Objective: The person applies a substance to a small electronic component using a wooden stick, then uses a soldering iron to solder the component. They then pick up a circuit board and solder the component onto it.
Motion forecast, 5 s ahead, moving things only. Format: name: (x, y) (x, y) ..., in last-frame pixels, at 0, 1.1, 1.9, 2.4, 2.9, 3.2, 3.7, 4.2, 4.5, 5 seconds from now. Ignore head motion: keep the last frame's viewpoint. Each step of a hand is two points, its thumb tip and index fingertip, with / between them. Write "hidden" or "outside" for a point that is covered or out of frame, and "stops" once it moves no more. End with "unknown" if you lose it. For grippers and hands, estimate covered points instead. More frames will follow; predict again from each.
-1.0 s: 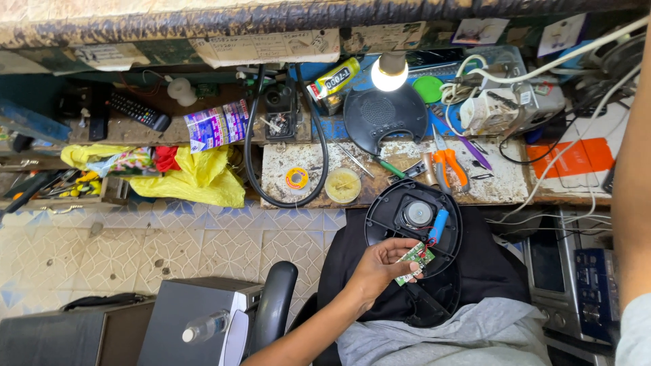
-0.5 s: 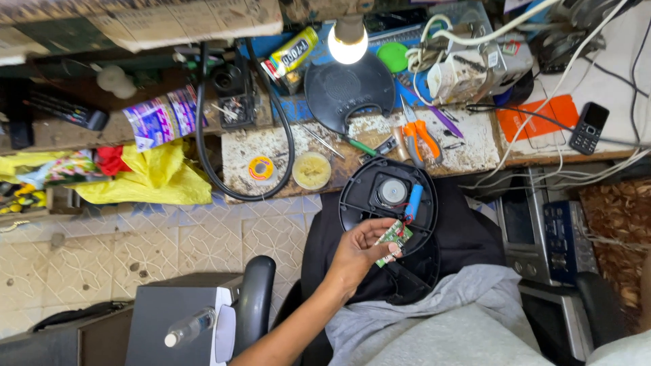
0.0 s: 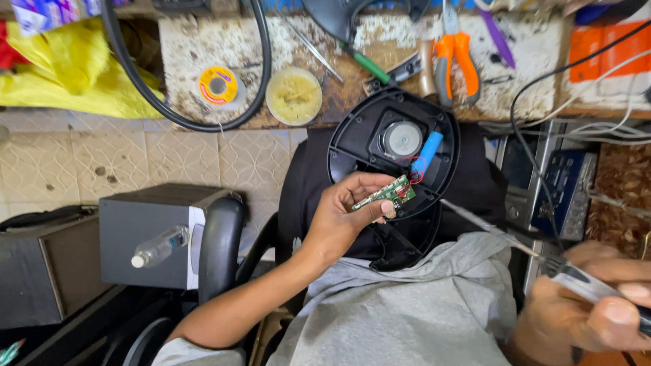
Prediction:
green circuit board: (389, 194) (379, 187) stops
soldering iron: (557, 268) (494, 268) (496, 274) (488, 268) (486, 267) (485, 262) (485, 265) (483, 262) (486, 267) (485, 267)
left hand: (392, 207)/(392, 186) (381, 191)/(368, 189) stops
right hand: (621, 296)/(599, 300) (558, 295)/(534, 290) (557, 307)/(544, 292) (543, 294)/(541, 292) (542, 290)/(536, 291) (539, 290)/(532, 286) (539, 291)/(537, 287) (537, 289)/(532, 284) (536, 291)/(524, 287) (535, 286)/(523, 289)

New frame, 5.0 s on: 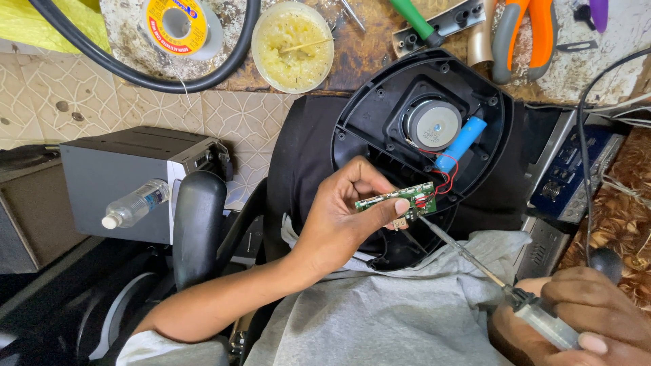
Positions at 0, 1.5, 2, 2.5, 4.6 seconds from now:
soldering iron: (519, 299) (525, 295) (523, 296) (580, 292) hidden
right hand: (589, 347)/(557, 328) (605, 343)/(559, 323) (599, 345)/(558, 321) (627, 305)/outside unknown

